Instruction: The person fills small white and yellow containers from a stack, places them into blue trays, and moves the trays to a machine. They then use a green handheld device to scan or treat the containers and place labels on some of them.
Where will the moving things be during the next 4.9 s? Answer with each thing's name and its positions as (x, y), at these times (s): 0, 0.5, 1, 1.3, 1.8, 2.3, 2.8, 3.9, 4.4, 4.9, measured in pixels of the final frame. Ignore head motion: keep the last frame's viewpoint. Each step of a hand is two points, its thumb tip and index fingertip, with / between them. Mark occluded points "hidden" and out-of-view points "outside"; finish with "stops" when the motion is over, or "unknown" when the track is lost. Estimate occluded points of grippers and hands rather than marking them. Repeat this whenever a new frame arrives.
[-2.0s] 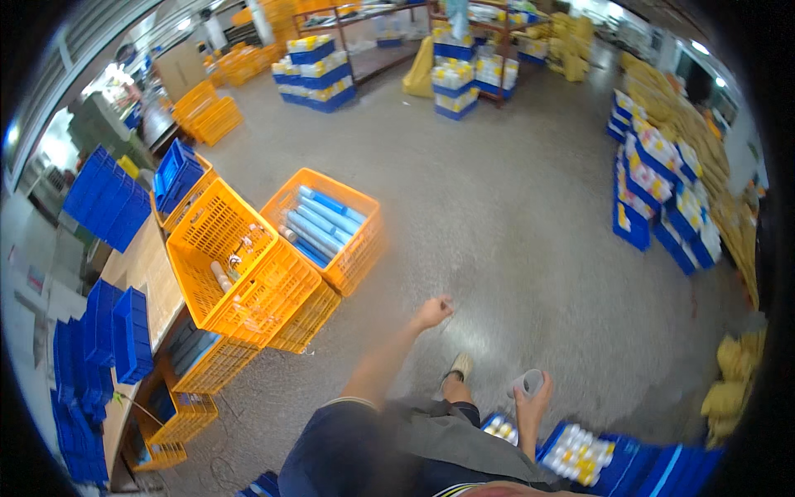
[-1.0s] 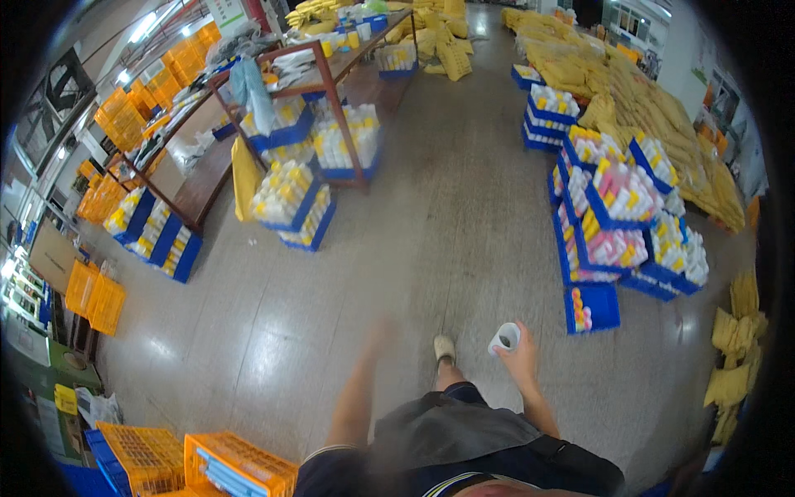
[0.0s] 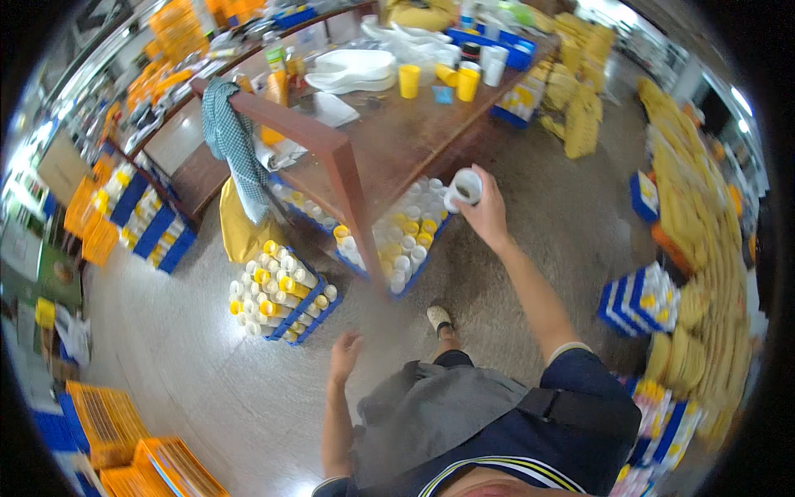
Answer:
white plastic cup with dark contents: (463, 189) (420, 102) (421, 99) hidden hidden hidden hidden hidden hidden hidden
left hand: (359, 342)/(355, 330) (424, 446)/(430, 447) (430, 437)/(433, 438) (358, 490)/(359, 490) outside outside outside unknown
right hand: (455, 201)/(474, 167) (411, 105)/(423, 83) (426, 272)/(426, 258) (348, 352)/(343, 343) (252, 456)/(249, 448) outside outside outside unknown

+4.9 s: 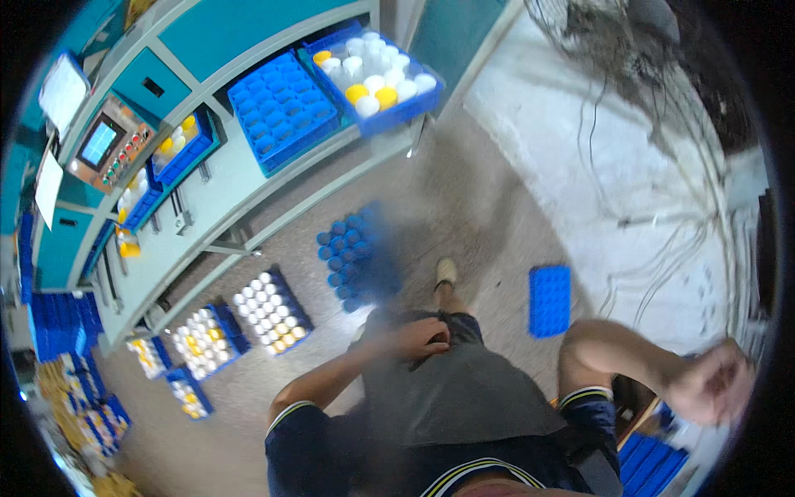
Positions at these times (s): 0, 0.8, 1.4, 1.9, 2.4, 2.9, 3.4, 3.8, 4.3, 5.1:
red pen: hidden (490, 81) (401, 45) (390, 22) (362, 24) (362, 19) (364, 17) (369, 16) (378, 30) (360, 34)
pink paper slip: hidden hidden hidden (308, 70) (325, 44) (333, 45) (333, 47) (339, 49) (357, 50) (337, 42)
small white paper slip: hidden hidden hidden hidden hidden hidden hidden (312, 58) (331, 69) (307, 91)
left hand: (449, 349)/(445, 343) (443, 195)/(440, 201) (404, 151)/(407, 157) (306, 74)/(310, 74) (313, 39)/(322, 37) (316, 41)/(331, 39) (313, 42)/(327, 41) (323, 46)/(325, 47) (341, 55)/(342, 64) (328, 75)/(328, 74)

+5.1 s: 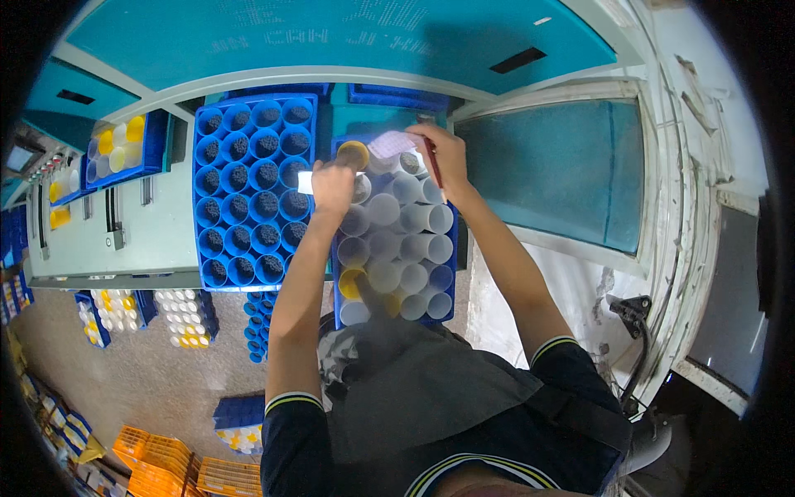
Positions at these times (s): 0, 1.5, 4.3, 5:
red pen: (434, 164) (390, 180) hidden hidden
pink paper slip: (394, 144) (362, 152) (347, 155) (350, 155)
small white paper slip: (307, 183) (305, 189) (327, 274) (300, 300)
left hand: (349, 174)/(350, 171) (348, 181)/(350, 178) (352, 280)/(343, 264) (321, 294)/(314, 284)
right hand: (419, 144)/(411, 132) (369, 150)/(357, 144) unknown

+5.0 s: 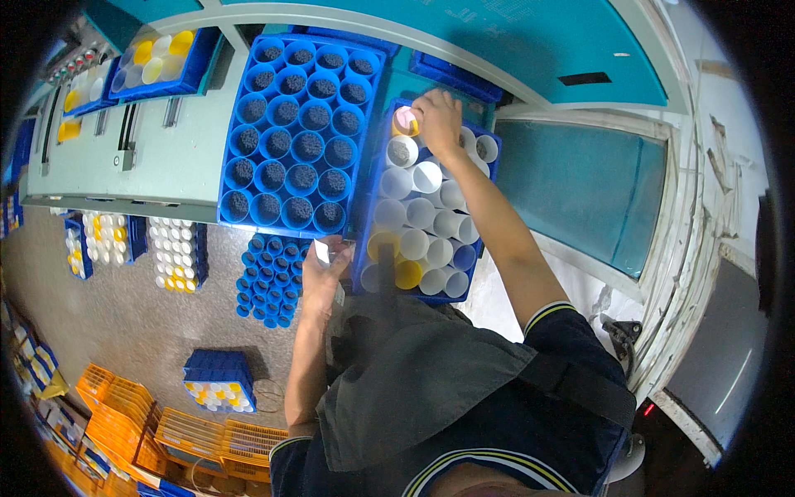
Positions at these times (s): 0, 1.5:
pink paper slip: (405, 119) (395, 155)
small white paper slip: (323, 252) (333, 280)
left hand: (349, 249)/(340, 239) (343, 284)/(327, 273)
right hand: (411, 111)/(417, 108) (470, 265)/(479, 259)

